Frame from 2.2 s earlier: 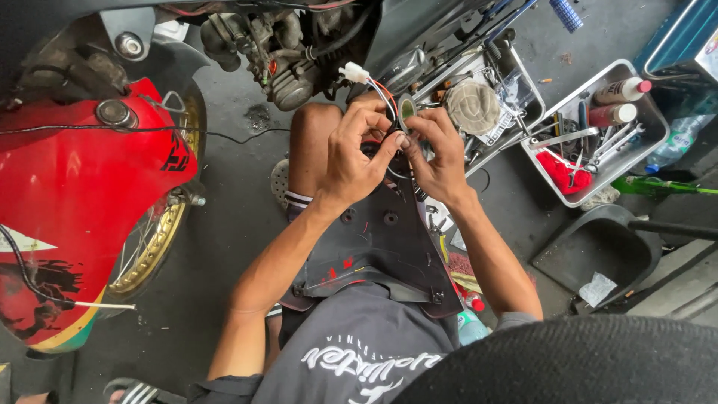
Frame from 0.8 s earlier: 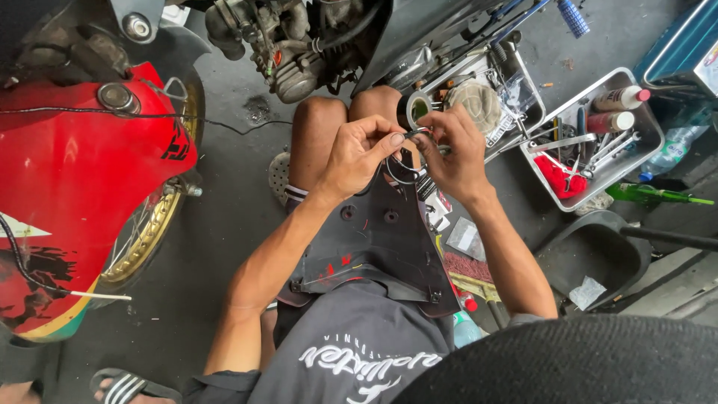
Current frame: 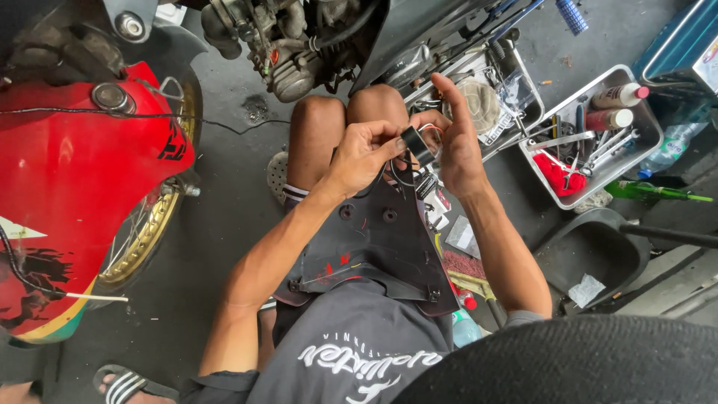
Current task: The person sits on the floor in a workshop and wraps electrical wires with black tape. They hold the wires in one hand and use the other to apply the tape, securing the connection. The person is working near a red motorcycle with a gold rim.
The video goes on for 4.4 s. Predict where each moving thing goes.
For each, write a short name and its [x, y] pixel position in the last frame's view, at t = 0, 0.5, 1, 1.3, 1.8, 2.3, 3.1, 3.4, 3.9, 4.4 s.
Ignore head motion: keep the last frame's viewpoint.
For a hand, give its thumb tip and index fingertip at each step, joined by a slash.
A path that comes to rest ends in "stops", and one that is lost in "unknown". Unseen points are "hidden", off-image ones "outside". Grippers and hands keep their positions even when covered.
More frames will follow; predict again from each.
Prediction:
roll of black electrical tape: [418, 146] [410, 126] [425, 105] [412, 102] [415, 156] [408, 114] [402, 126] [408, 102] [402, 138] [404, 119]
wire bundle with white connector: [406, 140] [401, 124] [406, 127] [409, 123] [404, 140] [404, 135] [398, 136] [406, 127] [392, 134] [408, 131]
left hand: [407, 141]/[410, 142] [395, 129]/[397, 128] [399, 131]/[403, 131] [405, 126]/[407, 133] [404, 140]/[403, 151] [399, 139]/[402, 148] [393, 131]/[397, 143] [402, 131]/[405, 145] [386, 126]/[393, 136] [402, 131]/[404, 146]
right hand: [464, 145]/[434, 79] [426, 146]/[424, 99] [413, 122]/[417, 117] [411, 124]/[416, 111] [450, 147]/[419, 91] [405, 137]/[412, 120] [399, 146]/[407, 125] [404, 127]/[410, 110] [408, 140]/[436, 80] [410, 126]/[403, 109]

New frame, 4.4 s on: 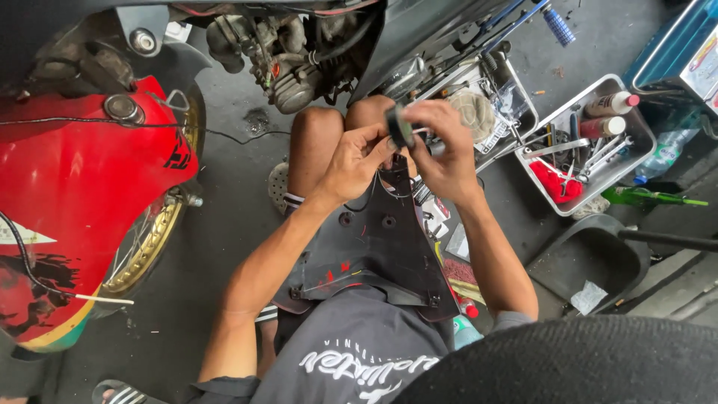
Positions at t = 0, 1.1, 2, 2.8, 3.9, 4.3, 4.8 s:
roll of black electrical tape: [399, 126] [388, 119] [404, 112] [406, 123] [413, 154] [402, 111] [384, 104]
left hand: [398, 137]/[400, 152] [414, 137]/[397, 96] [410, 131]/[410, 104] [406, 149]/[408, 116] [424, 166]/[422, 105] [415, 137]/[401, 101] [395, 108]/[396, 96]
right hand: [406, 132]/[399, 116] [418, 130]/[415, 130] [416, 139]/[416, 139] [411, 140]/[409, 141] [421, 131]/[418, 129] [422, 131]/[415, 131] [423, 132]/[422, 134]

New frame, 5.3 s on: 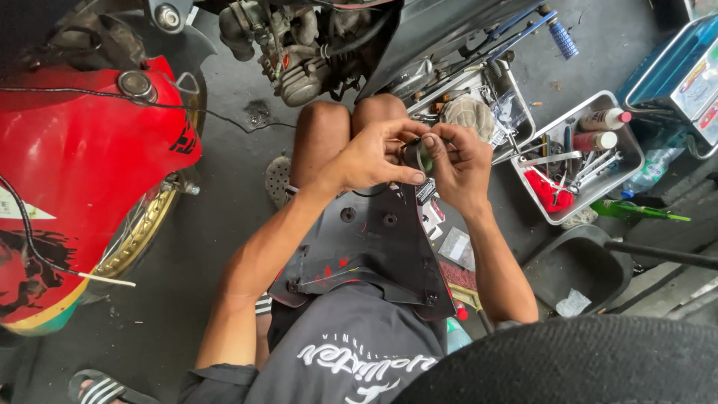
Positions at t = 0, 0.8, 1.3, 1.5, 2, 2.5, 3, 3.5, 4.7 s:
roll of black electrical tape: [418, 157] [415, 122] [423, 117] [426, 121] [450, 116] [473, 111] [476, 109] [477, 129] [479, 133]
wire bundle with white connector: [420, 138] [409, 122] [407, 119] [416, 120] [407, 105] [436, 115] [443, 126] [442, 126] [450, 137]
left hand: [426, 182]/[430, 131] [407, 124]/[406, 124] [406, 119]/[410, 117] [410, 121]/[414, 118] [405, 110]/[407, 110] [423, 133]/[429, 116] [428, 149]/[430, 135] [428, 145]/[428, 118] [435, 153]/[445, 142]
right hand: [430, 133]/[428, 135] [416, 136]/[419, 120] [437, 137]/[443, 118] [415, 132]/[422, 109] [403, 176]/[401, 180] [479, 84]/[482, 105] [488, 77]/[488, 78] [489, 94]/[482, 104] [476, 93]/[476, 104]

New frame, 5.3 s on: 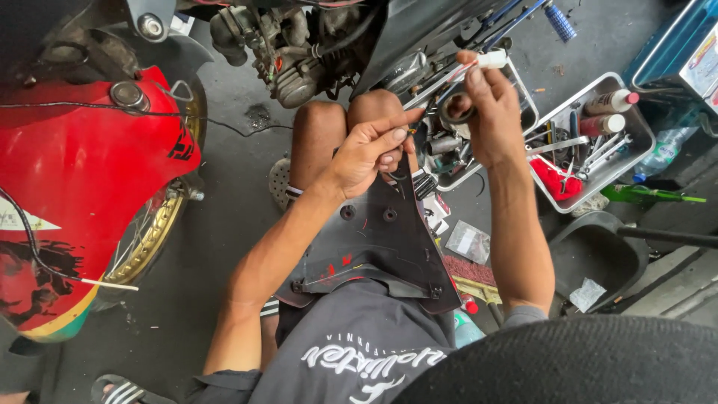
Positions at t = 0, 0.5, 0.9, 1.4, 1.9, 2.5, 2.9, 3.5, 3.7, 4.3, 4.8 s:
roll of black electrical tape: [458, 109] [428, 140] [437, 141] [434, 155] [449, 122] [459, 100] [491, 102] hidden hidden hidden [427, 105]
wire bundle with white connector: [425, 110] [413, 126] [420, 137] [421, 149] [430, 148] [464, 113] [443, 106] [452, 129] [452, 129] [440, 114] [438, 121]
left hand: [403, 136]/[418, 111] [403, 138]/[410, 112] [424, 147]/[423, 132] [413, 144]/[420, 150] [407, 154]/[413, 129] [460, 120]/[472, 108] [433, 116]/[443, 100] [443, 128]/[448, 116] [445, 130]/[455, 113] [432, 111]/[438, 107] [425, 127]/[433, 117]
right hand: [469, 73]/[457, 60] [438, 153]/[468, 115] [433, 160]/[460, 134] [426, 155]/[428, 142] [478, 128]/[478, 123] [482, 94]/[483, 92] [510, 79]/[510, 78] [463, 118]/[469, 116] [462, 118]/[468, 115] [446, 124]/[463, 123] [433, 115]/[438, 93]

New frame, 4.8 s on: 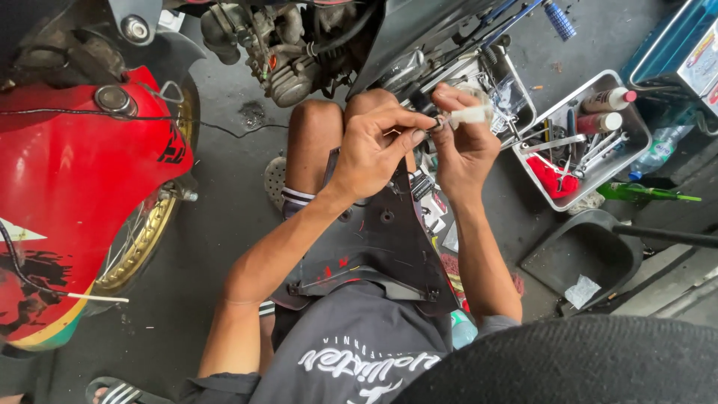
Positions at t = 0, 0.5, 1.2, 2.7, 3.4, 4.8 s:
roll of black electrical tape: [426, 107] [425, 105] [423, 103] [443, 94] [455, 105] [445, 103]
left hand: [424, 130]/[432, 120] [423, 128]/[392, 103] [446, 100]/[444, 99] [450, 92]/[454, 99] [473, 137]/[466, 84] [441, 125]/[440, 77]
right hand: [432, 117]/[437, 94] [499, 159]/[475, 69] [449, 121]/[453, 111] [456, 126]/[457, 135] [453, 135]/[480, 152] [449, 132]/[450, 152]

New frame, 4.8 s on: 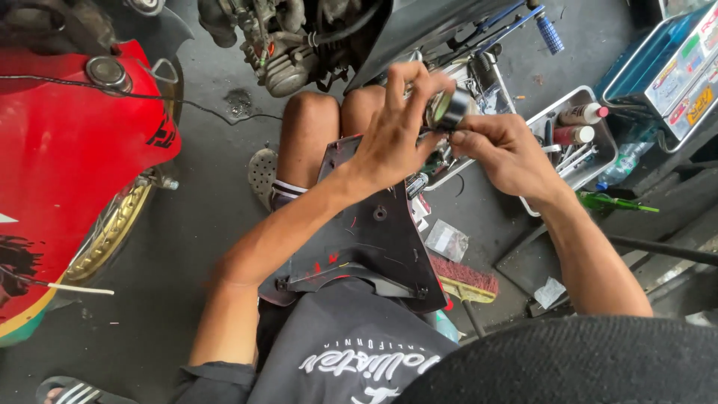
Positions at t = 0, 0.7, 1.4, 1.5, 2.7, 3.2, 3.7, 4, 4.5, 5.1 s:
roll of black electrical tape: [449, 109] [427, 155] [432, 98] [427, 161] [428, 143] [445, 108] [427, 161] [435, 135] [439, 111] [444, 123]
wire bundle with white connector: [444, 135] [449, 134] [456, 120] [462, 128] [436, 131] [442, 132] [448, 149] [437, 151] [436, 142] [438, 149]
left hand: [442, 130]/[448, 83] [449, 194]/[448, 164] [438, 115]/[444, 78] [442, 174]/[450, 141] [437, 155]/[443, 63] [440, 115]/[438, 95] [450, 207]/[446, 179] [440, 160]/[439, 77] [452, 118]/[446, 123] [429, 148]/[441, 83]
right hand: [452, 138]/[451, 157] [461, 134]/[471, 159] [459, 127]/[457, 133] [458, 131]/[457, 142] [452, 129]/[444, 141] [458, 133]/[448, 133] [460, 145]/[453, 152] [449, 150]/[446, 162] [451, 144]/[447, 142] [450, 145]/[445, 157]

